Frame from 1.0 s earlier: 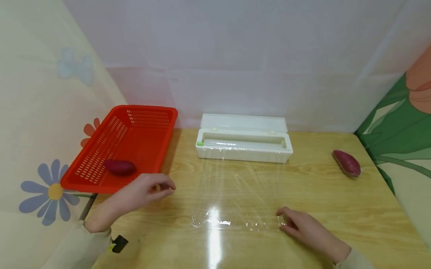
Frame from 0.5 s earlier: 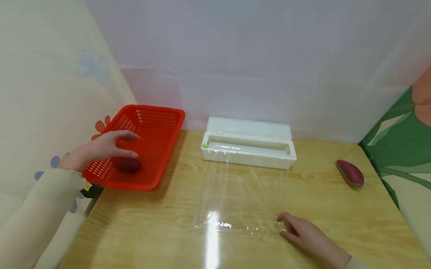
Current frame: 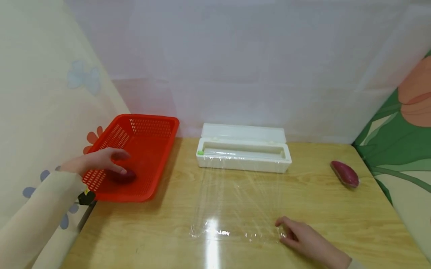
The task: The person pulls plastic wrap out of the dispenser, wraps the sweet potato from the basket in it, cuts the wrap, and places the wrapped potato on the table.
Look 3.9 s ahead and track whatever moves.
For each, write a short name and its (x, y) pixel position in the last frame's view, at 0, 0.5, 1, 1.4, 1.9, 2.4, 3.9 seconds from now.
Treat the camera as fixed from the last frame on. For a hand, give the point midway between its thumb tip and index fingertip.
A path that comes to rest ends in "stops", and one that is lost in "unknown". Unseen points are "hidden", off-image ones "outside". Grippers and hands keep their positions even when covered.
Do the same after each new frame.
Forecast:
purple sweet potato: (122, 176) (123, 177) (133, 160) (148, 157) (180, 162) (222, 192) (239, 212)
left hand: (122, 166) (115, 175) (124, 164) (141, 160) (174, 166) (213, 192) (220, 222)

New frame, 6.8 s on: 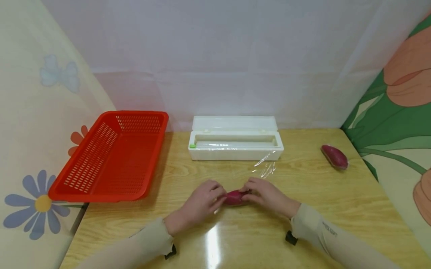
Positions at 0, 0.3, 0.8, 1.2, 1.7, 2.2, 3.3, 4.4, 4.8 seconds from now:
purple sweet potato: (234, 197) (238, 194) (237, 192) (236, 187) (233, 182) (233, 177) (233, 171) (224, 173) (224, 173)
clear plastic wrap sheet: (235, 180) (236, 178) (236, 177) (237, 173) (234, 170) (232, 168) (233, 166) (213, 168) (213, 168)
left hand: (219, 197) (229, 201) (227, 193) (225, 188) (225, 183) (223, 179) (218, 170) (186, 146) (189, 147)
right hand: (233, 197) (233, 194) (233, 187) (238, 179) (233, 184) (233, 180) (236, 173) (209, 151) (187, 147)

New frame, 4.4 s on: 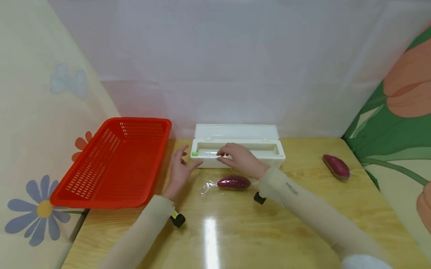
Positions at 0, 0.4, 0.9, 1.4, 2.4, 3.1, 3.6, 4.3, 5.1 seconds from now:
green slide cutter: (195, 154) (194, 156) hidden hidden (208, 154) (243, 154) (265, 155) (277, 155) (281, 154)
right hand: (211, 158) (190, 154) (188, 155) unknown

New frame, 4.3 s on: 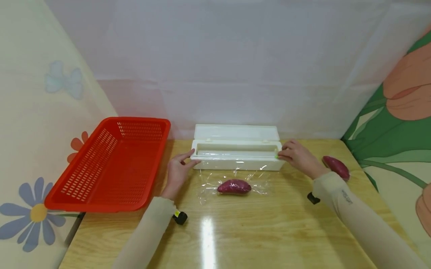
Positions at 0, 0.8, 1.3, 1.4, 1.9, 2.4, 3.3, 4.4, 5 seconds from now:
purple sweet potato: (234, 187) (234, 187) (234, 187) (234, 187) (236, 187) (238, 187) (239, 208) (241, 199) (241, 193)
clear plastic wrap sheet: (234, 182) (234, 182) (234, 182) (234, 182) (234, 181) (234, 181) (233, 198) (236, 195) (236, 193)
left hand: (190, 155) (188, 155) (186, 156) (191, 160) (220, 186) (222, 185) (221, 203) (223, 196) (221, 188)
right hand: (271, 157) (274, 157) (249, 177) (245, 181) (235, 188) (235, 188) (236, 206) (237, 199) (240, 193)

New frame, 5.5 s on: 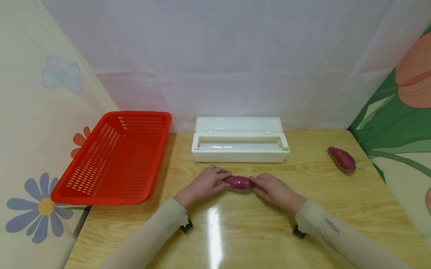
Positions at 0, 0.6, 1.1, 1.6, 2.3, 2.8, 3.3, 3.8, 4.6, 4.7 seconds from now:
purple sweet potato: (238, 182) (238, 181) (237, 196) (238, 188) (235, 184) stops
clear plastic wrap sheet: (238, 182) (238, 181) (237, 196) (237, 188) (235, 184) stops
left hand: (223, 179) (223, 180) (222, 195) (220, 186) (215, 190) (213, 185) (214, 192) (221, 189) stops
right hand: (244, 185) (242, 185) (241, 194) (237, 188) (236, 186) (236, 186) (237, 187) (236, 185) stops

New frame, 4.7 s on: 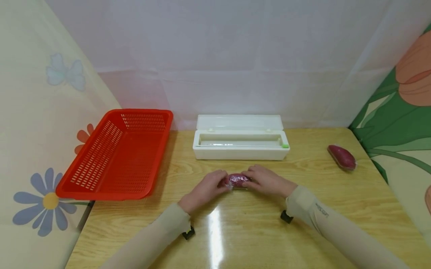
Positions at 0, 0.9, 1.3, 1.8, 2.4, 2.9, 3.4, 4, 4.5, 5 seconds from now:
purple sweet potato: (236, 180) (238, 180) (237, 180) (237, 182) (236, 181) (235, 182) (235, 180) (232, 181) (232, 187) (232, 193)
clear plastic wrap sheet: (236, 181) (239, 181) (239, 181) (237, 183) (236, 183) (234, 182) (234, 181) (232, 181) (232, 187) (232, 193)
left hand: (223, 187) (223, 187) (225, 180) (225, 181) (225, 180) (227, 181) (228, 178) (227, 183) (224, 190) (224, 195)
right hand: (234, 180) (252, 190) (253, 185) (240, 189) (236, 190) (233, 188) (232, 186) (230, 188) (230, 191) (229, 198)

